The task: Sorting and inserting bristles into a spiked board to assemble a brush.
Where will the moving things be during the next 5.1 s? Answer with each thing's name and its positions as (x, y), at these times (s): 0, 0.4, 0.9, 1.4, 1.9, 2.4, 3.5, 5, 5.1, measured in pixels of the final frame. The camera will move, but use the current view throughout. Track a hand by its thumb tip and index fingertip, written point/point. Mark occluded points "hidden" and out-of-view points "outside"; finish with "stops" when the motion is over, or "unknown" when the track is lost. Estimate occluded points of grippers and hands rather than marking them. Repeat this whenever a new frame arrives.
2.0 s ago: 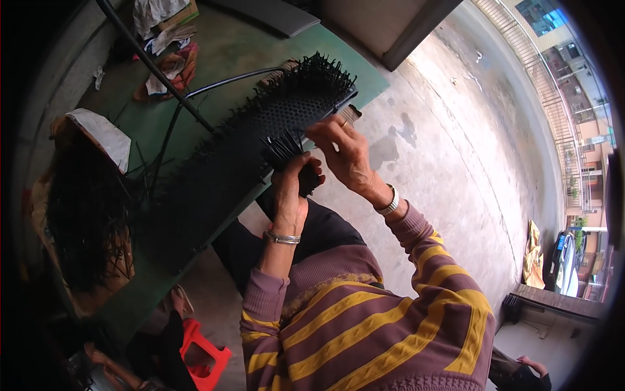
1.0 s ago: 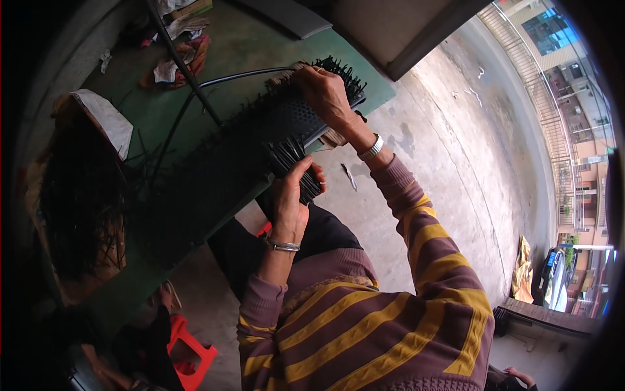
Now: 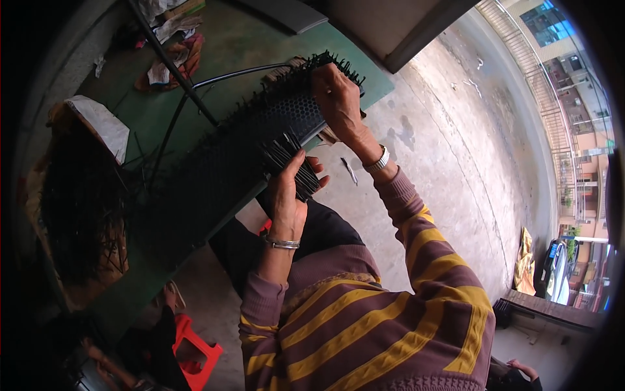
right hand: (319, 79)/(318, 77) (321, 79)/(319, 79) (300, 84)/(299, 80) (306, 126)/(307, 130) (335, 80)/(332, 78) (320, 66)/(314, 64) (309, 71)/(302, 71) (314, 98)/(309, 88) (307, 125)/(303, 116)

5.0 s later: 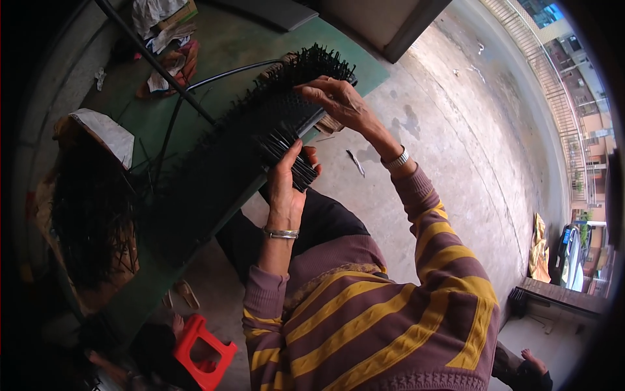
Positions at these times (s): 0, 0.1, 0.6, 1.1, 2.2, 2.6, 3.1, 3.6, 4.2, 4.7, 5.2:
left hand: (297, 141)/(302, 143) (298, 141)/(303, 142) (307, 142)/(310, 142) (304, 138)/(310, 137) (303, 143)/(308, 146) (304, 143)/(308, 147) (303, 141)/(305, 144) (307, 142)/(308, 146) (302, 142)/(303, 146) (308, 142)/(310, 145) (309, 141)/(313, 145)
right hand: (305, 91)/(300, 82) (300, 117)/(296, 108) (307, 123)/(307, 124) (328, 63)/(328, 62) (319, 62)/(319, 61) (312, 69)/(311, 66) (310, 70)/(305, 65) (314, 70)/(309, 61) (307, 69)/(301, 63) (307, 72)/(300, 70) (313, 113)/(309, 107)

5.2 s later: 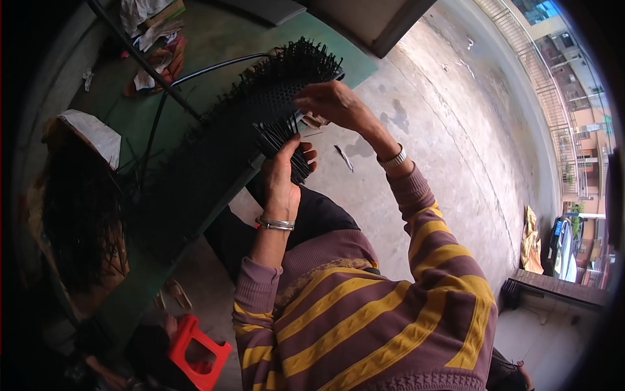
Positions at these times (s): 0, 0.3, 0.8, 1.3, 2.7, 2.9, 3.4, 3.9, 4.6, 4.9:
right hand: (300, 107)/(296, 101) (301, 117)/(302, 119) (319, 58)/(320, 57) (316, 60)/(318, 60) (309, 64)/(301, 53) (303, 66)/(302, 63) (304, 61)/(300, 57) (306, 78)/(298, 72) (326, 58)/(330, 56) (323, 58)/(326, 56)

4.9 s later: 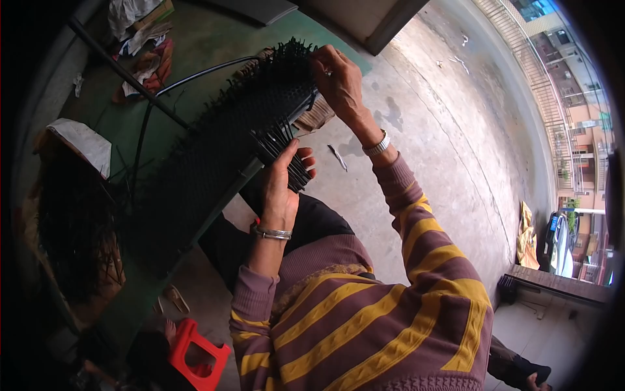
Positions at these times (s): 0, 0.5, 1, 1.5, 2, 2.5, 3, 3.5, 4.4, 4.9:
right hand: (314, 60)/(318, 57) (311, 71)/(312, 68) (304, 71)/(306, 68) (330, 73)/(328, 71) (306, 66)/(306, 61) (296, 122)/(294, 121) (331, 60)/(331, 59) (311, 75)/(313, 72) (320, 68)/(321, 66) (292, 124)/(290, 123)

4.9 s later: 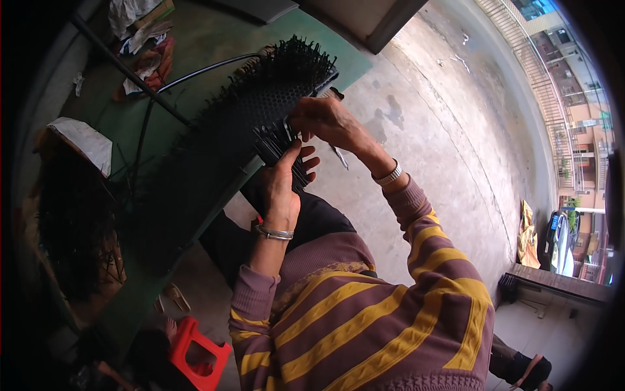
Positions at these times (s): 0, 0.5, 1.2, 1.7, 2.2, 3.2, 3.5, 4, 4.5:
right hand: (296, 121)/(294, 120) (312, 60)/(313, 57) (288, 74)/(286, 67) (312, 57)/(312, 55) (304, 68)/(302, 64) (293, 82)/(293, 76) (297, 119)/(293, 116) (309, 95)/(307, 94) (319, 62)/(319, 61)

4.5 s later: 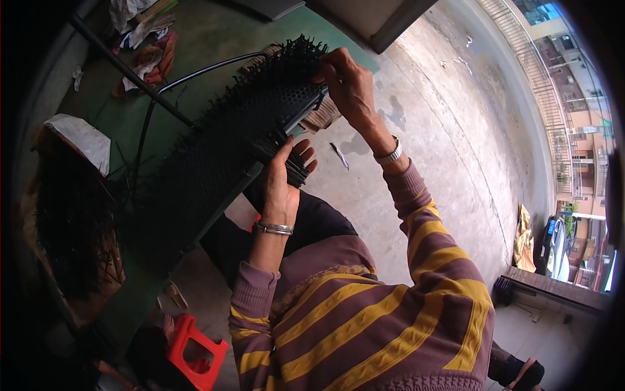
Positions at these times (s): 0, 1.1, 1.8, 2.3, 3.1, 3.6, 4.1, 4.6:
left hand: (290, 139)/(295, 136) (293, 140)/(296, 143) (296, 143)/(299, 141) (288, 139)/(291, 138) (290, 141)/(293, 145) (293, 141)/(298, 145) (297, 139)/(300, 140) (305, 147)/(301, 146)
right hand: (326, 63)/(326, 62) (308, 64)/(308, 62) (298, 118)/(295, 111) (338, 80)/(336, 79) (332, 65)/(330, 64) (326, 71)/(324, 71) (318, 75)/(313, 67) (307, 115)/(307, 110)

